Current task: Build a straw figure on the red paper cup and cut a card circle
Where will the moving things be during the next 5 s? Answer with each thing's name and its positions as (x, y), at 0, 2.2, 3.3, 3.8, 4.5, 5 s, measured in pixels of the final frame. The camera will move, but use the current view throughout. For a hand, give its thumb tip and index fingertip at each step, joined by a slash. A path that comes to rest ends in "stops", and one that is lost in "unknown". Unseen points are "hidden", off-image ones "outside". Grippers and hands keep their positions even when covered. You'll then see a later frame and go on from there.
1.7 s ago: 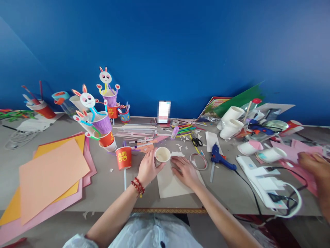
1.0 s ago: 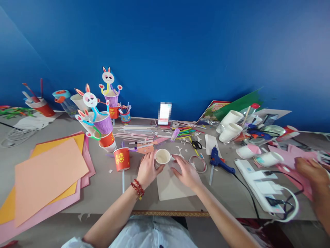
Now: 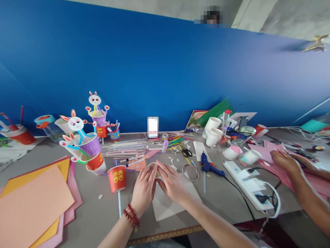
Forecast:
white paper cup: (154, 171) (163, 191) (165, 190) (140, 178) (129, 170) (146, 184)
white marker with black band: (136, 163) (136, 163) (136, 163) (146, 152) (133, 146) (147, 156)
left hand: (154, 180)/(159, 165) (169, 204)/(171, 204) (169, 199)/(166, 201) (140, 179)/(136, 186) (125, 160)/(125, 166) (143, 171)/(139, 184)
right hand: (160, 178)/(155, 165) (166, 139)/(166, 136) (130, 155)/(131, 152) (145, 150)/(143, 150) (143, 136)/(141, 142) (140, 155)/(140, 163)

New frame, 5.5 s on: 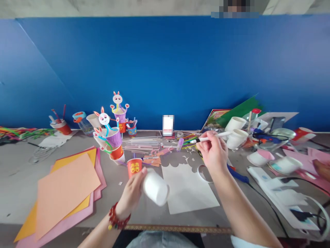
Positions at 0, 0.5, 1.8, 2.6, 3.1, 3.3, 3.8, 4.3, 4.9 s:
white paper cup: (155, 187) (161, 179) (162, 179) (162, 181) (163, 183) (162, 183) (163, 184) (164, 184) (155, 177)
white marker with black band: (211, 137) (192, 189) (191, 189) (188, 188) (189, 186) (187, 184) (189, 188) (191, 189) (195, 207)
left hand: (145, 168)/(151, 173) (151, 164)/(158, 168) (151, 167)/(159, 169) (152, 167)/(157, 173) (153, 168)/(159, 175) (153, 168)/(159, 175) (154, 168)/(158, 176) (155, 168)/(160, 177) (141, 169)/(149, 165)
right hand: (204, 131)/(201, 140) (180, 183)/(179, 182) (178, 180)/(176, 180) (174, 184)/(173, 186) (176, 184)/(176, 188) (175, 182)/(174, 184) (176, 185)/(176, 190) (176, 188)/(177, 195) (182, 195)/(179, 195)

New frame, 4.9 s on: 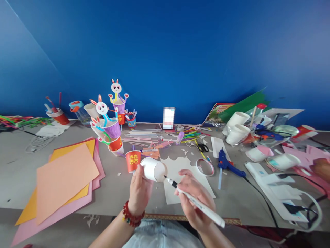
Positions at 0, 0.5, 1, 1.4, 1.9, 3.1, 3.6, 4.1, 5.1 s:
white paper cup: (154, 170) (149, 169) (150, 169) (151, 170) (150, 169) (151, 171) (153, 174) (155, 177) (155, 179)
white marker with black band: (194, 201) (182, 211) (188, 208) (184, 204) (182, 205) (186, 201) (190, 198) (191, 188) (194, 189)
left hand: (140, 161)/(149, 158) (139, 167)/(142, 160) (133, 164)/(143, 159) (135, 162)/(145, 158) (135, 163)/(145, 159) (137, 163)/(146, 160) (141, 163)/(149, 165) (143, 163)/(153, 166) (145, 163)/(152, 168)
right hand: (181, 189)/(179, 189) (172, 195)/(171, 196) (177, 194)/(175, 196) (175, 190)/(173, 193) (176, 192)/(170, 193) (178, 192)/(174, 190) (181, 186)/(176, 187) (182, 180)/(178, 183) (183, 181)/(179, 186)

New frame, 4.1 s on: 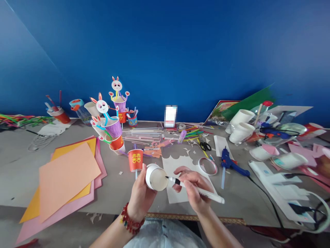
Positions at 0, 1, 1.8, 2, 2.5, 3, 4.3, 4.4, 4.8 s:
white paper cup: (157, 178) (157, 179) (161, 187) (162, 190) (164, 191) (163, 192) (162, 188) (161, 187) (155, 178)
white marker with black band: (195, 189) (198, 191) (199, 182) (198, 180) (195, 174) (196, 176) (195, 177) (197, 179) (198, 196)
left hand: (145, 163)/(155, 166) (147, 163)/(154, 168) (155, 168)/(158, 178) (157, 168)/(160, 180) (159, 169)/(162, 182) (159, 168)/(162, 182) (158, 166)/(161, 178) (157, 165)/(160, 176) (148, 163)/(153, 166)
right hand: (185, 182)/(181, 185) (186, 182)/(183, 188) (190, 175)/(189, 184) (186, 175)/(186, 183) (182, 170)/(184, 179) (182, 173)/(185, 181) (184, 179)/(185, 181) (184, 180)/(186, 181) (184, 189)/(185, 193)

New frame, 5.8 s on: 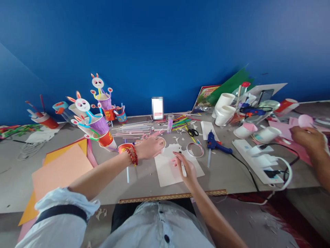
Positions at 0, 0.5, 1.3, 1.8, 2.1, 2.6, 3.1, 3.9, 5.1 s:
white paper cup: (160, 145) (159, 146) (160, 147) (159, 148) (160, 147) (160, 141) (157, 145) (159, 166) (159, 178)
white marker with black band: (183, 166) (184, 165) (187, 164) (184, 162) (184, 163) (184, 164) (184, 164) (178, 161) (161, 156)
left hand: (160, 152)/(162, 151) (159, 153)/(160, 152) (161, 154)/(161, 155) (160, 154)/(161, 155) (160, 152)/(159, 152) (162, 145)/(161, 146) (154, 137)/(160, 141) (164, 172)/(160, 174) (158, 172)/(160, 176)
right hand: (177, 159)/(173, 154) (176, 159)/(172, 155) (175, 159)/(172, 156) (175, 159)/(172, 156) (175, 159)/(172, 155) (176, 159)/(172, 156) (176, 159)/(173, 155) (174, 159)/(176, 165) (160, 160)/(163, 164)

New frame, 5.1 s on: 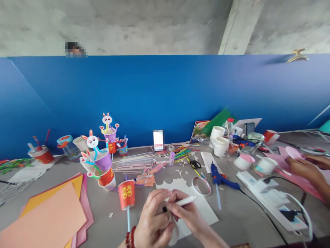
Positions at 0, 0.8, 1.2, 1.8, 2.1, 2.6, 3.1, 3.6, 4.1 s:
white paper cup: (170, 231) (160, 198) (162, 204) (163, 204) (164, 199) (163, 185) (166, 188) (166, 190) (166, 192)
white marker with black band: (178, 204) (172, 167) hidden hidden hidden (162, 163) stops
left hand: (168, 222)/(170, 228) (157, 195)/(157, 203) (156, 199)/(157, 205) (158, 201)/(159, 199) (158, 201)/(161, 198) (164, 192)/(166, 192) (168, 192)/(169, 188) (164, 193)/(166, 194) (174, 171)/(171, 161)
right hand: (169, 204)/(172, 209) (172, 170)/(171, 173) (155, 163)/(156, 158) (184, 153)/(185, 150) (172, 154)/(172, 151) (172, 156)/(171, 152) (178, 151)/(177, 148) (168, 153)/(167, 150) (186, 146)/(187, 148)

